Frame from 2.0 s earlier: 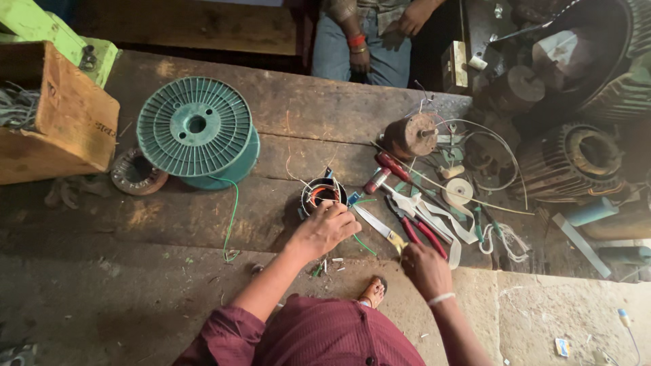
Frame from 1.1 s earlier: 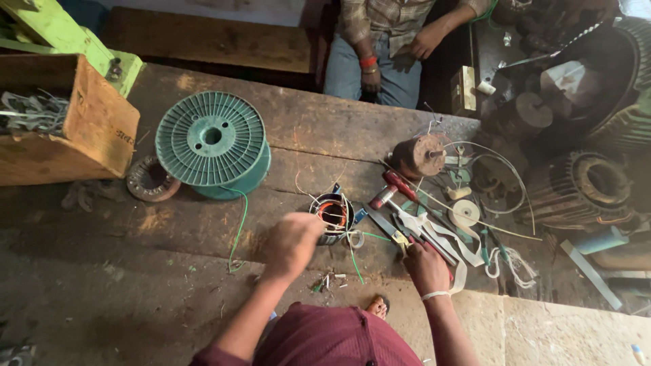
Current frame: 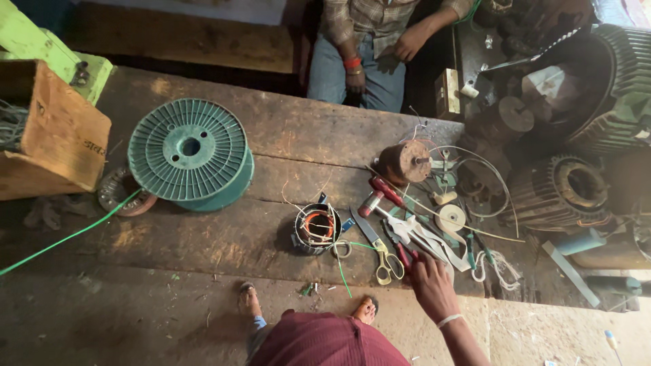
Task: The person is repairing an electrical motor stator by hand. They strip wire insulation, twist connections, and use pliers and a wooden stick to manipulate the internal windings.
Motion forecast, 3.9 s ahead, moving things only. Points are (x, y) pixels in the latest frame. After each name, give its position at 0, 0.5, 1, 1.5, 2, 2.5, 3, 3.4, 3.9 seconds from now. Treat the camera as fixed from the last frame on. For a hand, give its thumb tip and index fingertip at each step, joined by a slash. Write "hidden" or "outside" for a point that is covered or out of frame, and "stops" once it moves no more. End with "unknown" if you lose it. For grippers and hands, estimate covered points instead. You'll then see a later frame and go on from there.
red-handled pliers: (401, 250) (430, 268) (420, 270) (419, 269) (426, 272) (380, 263) (363, 267) stops
teal plastic wire spool: (190, 153) (190, 153) (200, 144) stops
green wire strand of the spool: (71, 236) (190, 238) (123, 99) (112, 141) (97, 197) (167, 254) stops
left hand: (86, 313)/(95, 312) (282, 269)/(284, 262) outside (89, 9)/(101, 21) (112, 209)/(115, 213) (291, 240)/(290, 238) (343, 250)/(340, 242) (346, 251)/(341, 245) (360, 268)/(334, 264)
right hand: (412, 277)/(416, 261) (430, 274)/(421, 268) (422, 284)/(413, 282) (420, 284)/(413, 276) (427, 287)/(419, 282) (375, 283)/(370, 271) (355, 291)/(354, 271) (355, 284)/(361, 280) (352, 297)/(354, 286)

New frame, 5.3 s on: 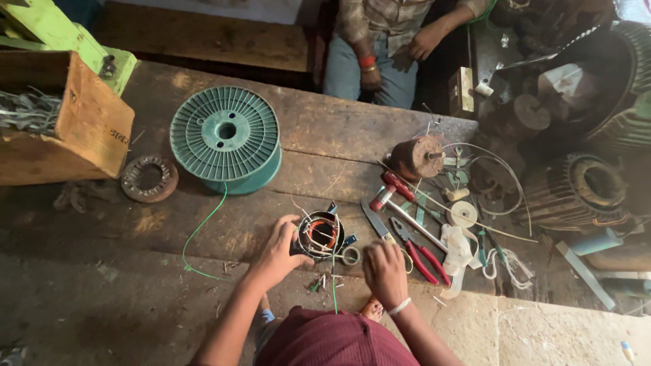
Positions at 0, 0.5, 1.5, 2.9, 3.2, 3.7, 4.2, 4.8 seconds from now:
small grey tape ring: (350, 256) (380, 239) stops
left hand: (311, 259)/(298, 220) (310, 227)/(305, 216) (313, 251)/(311, 255) (335, 260)/(333, 255) (336, 259)/(336, 254) (338, 257)/(337, 254) stops
right hand: (362, 259)/(363, 247) (381, 254)/(383, 241) (358, 259)/(349, 253) (355, 277)/(349, 267) (356, 277)/(350, 267) (350, 271)/(348, 263) (352, 243)/(354, 240) (352, 241)/(354, 237)

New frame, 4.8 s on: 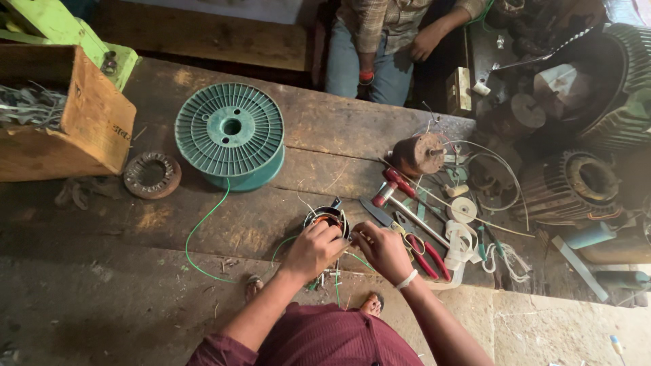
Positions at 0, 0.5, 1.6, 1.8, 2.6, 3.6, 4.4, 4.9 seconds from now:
right hand: (354, 236)/(356, 232) (355, 237)/(358, 234) (356, 251)/(357, 245) (361, 244)/(360, 237) (352, 255)/(351, 248) (358, 253)/(359, 248) (354, 260)/(353, 251) (361, 248)/(364, 244)

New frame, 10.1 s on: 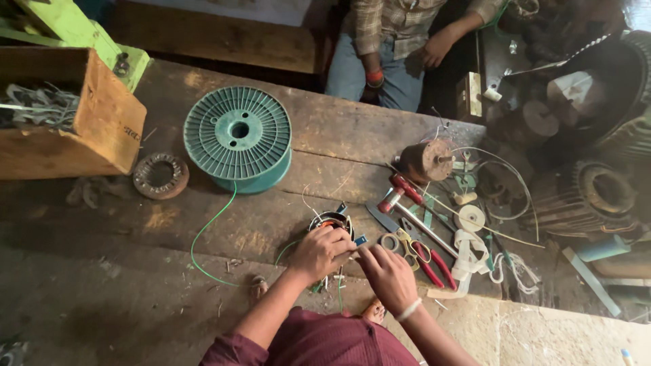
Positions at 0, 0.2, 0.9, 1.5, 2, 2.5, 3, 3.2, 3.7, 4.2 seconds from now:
scissors with brass handles: (401, 234) (401, 234) (405, 247) (374, 269) (376, 266) (390, 260) (404, 234) stops
left hand: (352, 256)/(353, 249) (351, 256)/(352, 249) (357, 250)/(353, 245) (355, 243)/(354, 237) (353, 244)/(352, 239) (359, 245)/(356, 241) (341, 247)/(341, 232) (344, 248)/(349, 233) (345, 235)/(353, 234) (342, 232)/(345, 227)
right hand: (362, 263)/(368, 258) (360, 257)/(364, 254) (414, 265)/(414, 264) (365, 299)/(385, 296) (362, 295)/(385, 296) (379, 281)/(393, 287) (393, 261)/(392, 254) (348, 274)/(348, 265) (355, 254)/(354, 245) (353, 251)/(352, 242)

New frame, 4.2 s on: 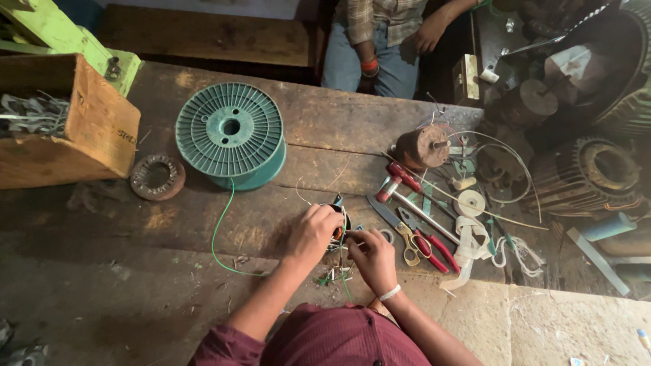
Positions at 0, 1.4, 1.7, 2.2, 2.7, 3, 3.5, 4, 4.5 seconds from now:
red-handled pliers: (425, 239) (425, 239) (414, 228) (440, 244) (375, 274) (372, 275) (371, 271) (400, 272) (366, 266)
left hand: (337, 224)/(340, 219) (352, 280)/(348, 273) (341, 268)/(338, 270) (341, 256)/(339, 257) (347, 249)/(342, 247) (344, 249)/(341, 247) (339, 255)/(335, 253) (325, 241)/(326, 236) (342, 247)/(339, 242)
right hand: (350, 242)/(349, 234) (360, 271)/(365, 262) (409, 258)/(412, 239) (440, 256)/(450, 254) (380, 300)/(370, 279) (374, 299)/(368, 274) (373, 286)/(377, 274) (390, 294)/(387, 284) (361, 284)/(360, 265)

